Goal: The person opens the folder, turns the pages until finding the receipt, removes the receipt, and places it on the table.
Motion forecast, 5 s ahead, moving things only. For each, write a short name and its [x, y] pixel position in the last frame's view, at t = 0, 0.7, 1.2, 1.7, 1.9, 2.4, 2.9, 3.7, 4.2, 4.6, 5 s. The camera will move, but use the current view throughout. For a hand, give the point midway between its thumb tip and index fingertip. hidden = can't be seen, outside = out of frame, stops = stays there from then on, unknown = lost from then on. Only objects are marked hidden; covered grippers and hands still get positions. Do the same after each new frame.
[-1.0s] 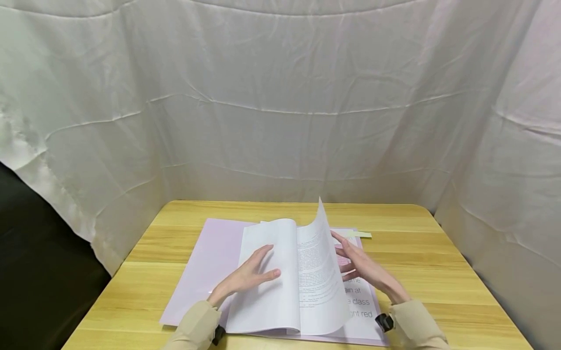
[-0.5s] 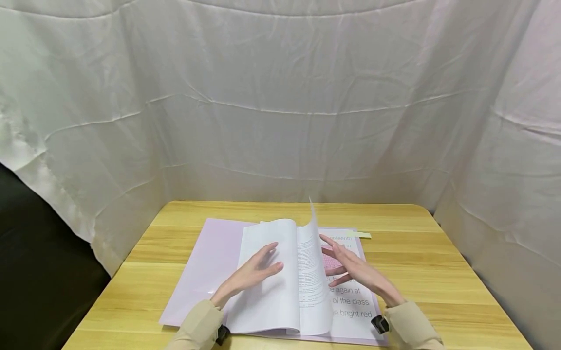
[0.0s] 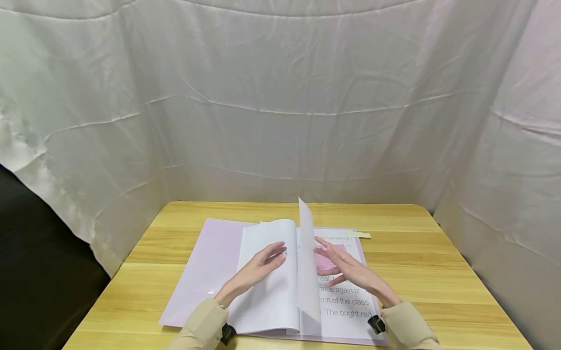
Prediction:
white printed page: [308, 270] [298, 268] [292, 268] [289, 269] [288, 268] [279, 271] [269, 274] [266, 278] stops
left hand: [286, 250] [286, 245] [281, 242] [277, 247] [275, 248] [262, 250] [249, 253] [254, 263] [265, 263] stops
right hand: [323, 244] [318, 248] [316, 253] [316, 256] [320, 255] [339, 252] [344, 251] [340, 248] stops

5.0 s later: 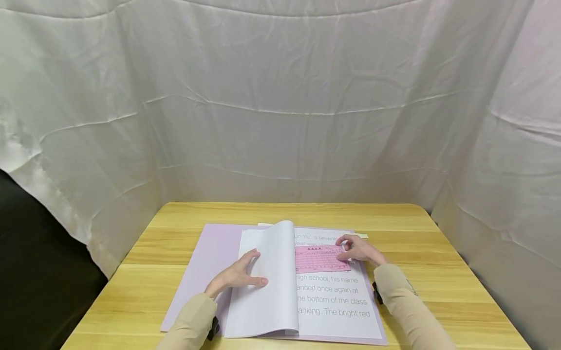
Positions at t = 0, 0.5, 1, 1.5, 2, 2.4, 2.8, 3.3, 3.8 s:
pink paper receipt: [322, 259] [321, 259] [321, 256] [322, 251] [323, 249] [328, 246] [345, 240] [370, 241] [393, 245]
right hand: [338, 252] [340, 254] [341, 254] [344, 252] [346, 248] [350, 240] [367, 231] [395, 235] [413, 240]

